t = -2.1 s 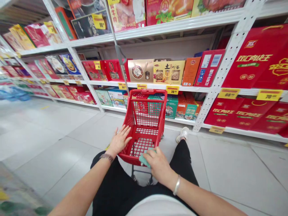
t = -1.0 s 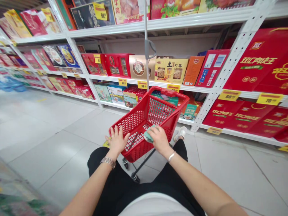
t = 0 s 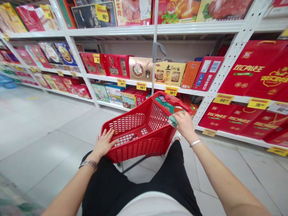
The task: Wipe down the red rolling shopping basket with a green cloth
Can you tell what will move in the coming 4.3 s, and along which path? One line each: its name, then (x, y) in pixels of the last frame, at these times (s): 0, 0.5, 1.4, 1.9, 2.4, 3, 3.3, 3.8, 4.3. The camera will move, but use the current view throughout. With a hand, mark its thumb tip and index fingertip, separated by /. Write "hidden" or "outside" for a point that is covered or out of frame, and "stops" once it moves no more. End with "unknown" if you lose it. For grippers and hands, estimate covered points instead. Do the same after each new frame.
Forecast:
red rolling shopping basket: (143, 130) (142, 130) (142, 129) (140, 126) (137, 124) (134, 121) (132, 117) (131, 123) (129, 125)
green cloth: (173, 121) (158, 129) (167, 129) (174, 135) (172, 103) (155, 116) (137, 125) (157, 111) (146, 127)
left hand: (115, 140)/(113, 131) (111, 139)/(111, 131) (119, 127)/(116, 122) (149, 136)/(149, 126) (149, 131)/(152, 127) (130, 121)/(136, 121) (127, 128)/(126, 120) (122, 127)/(122, 122) (96, 121)/(99, 115)
right hand: (176, 119)/(171, 117) (162, 128)/(156, 126) (172, 129)/(166, 127) (180, 133)/(167, 128) (173, 103)/(170, 101) (155, 115)/(153, 112) (135, 127)/(135, 120) (155, 109)/(155, 109) (145, 125)/(145, 122)

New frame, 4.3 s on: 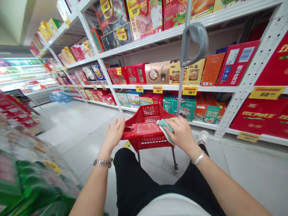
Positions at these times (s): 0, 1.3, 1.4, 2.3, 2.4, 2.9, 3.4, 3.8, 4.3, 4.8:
red rolling shopping basket: (149, 126) (167, 127) (167, 127) (166, 127) (167, 126) (160, 124) (157, 124) (156, 125) (154, 131) (156, 131)
green cloth: (166, 128) (200, 136) (196, 135) (190, 135) (201, 132) (163, 131) (178, 125) (170, 137) (195, 139) (173, 130)
left hand: (123, 123)/(125, 118) (143, 123)/(144, 120) (143, 123)/(145, 120) (143, 123)/(143, 120) (143, 123)/(144, 120) (133, 121)/(135, 119) (143, 118)/(144, 111) (139, 123)/(141, 114) (126, 121)/(132, 115) (128, 120)/(130, 114)
right hand: (165, 126)/(164, 123) (198, 139)/(194, 128) (196, 139)/(191, 128) (194, 140)/(188, 130) (202, 136)/(198, 125) (172, 136)/(160, 129) (182, 126)/(173, 123) (174, 137)/(164, 134) (192, 135)/(186, 131) (171, 129)/(166, 126)

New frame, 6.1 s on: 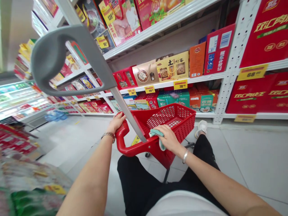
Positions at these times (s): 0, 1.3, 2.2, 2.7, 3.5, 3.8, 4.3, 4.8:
red rolling shopping basket: (161, 129) (159, 129) (157, 132) (153, 130) (153, 130) (153, 130) (154, 132) (151, 128)
green cloth: (158, 135) (172, 127) (171, 132) (161, 138) (157, 136) (153, 139) (183, 127) (175, 131)
left hand: (125, 115)/(123, 113) (136, 142)/(134, 133) (116, 149)/(111, 138) (147, 126)/(141, 120) (146, 127)/(140, 119) (145, 128)/(139, 120) (145, 126)/(140, 119) (145, 123)/(139, 120)
right hand: (158, 133)/(152, 132) (173, 126)/(169, 125) (171, 131)/(166, 129) (165, 138)/(156, 133) (163, 140)/(154, 133) (158, 139)/(148, 133) (182, 126)/(179, 123) (179, 132)/(172, 126)

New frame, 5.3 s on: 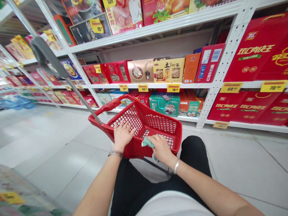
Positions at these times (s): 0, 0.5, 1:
green cloth: (148, 145) (147, 146) (165, 146)
right hand: (154, 145)/(146, 139) (156, 150)/(145, 142) (173, 150)/(162, 140)

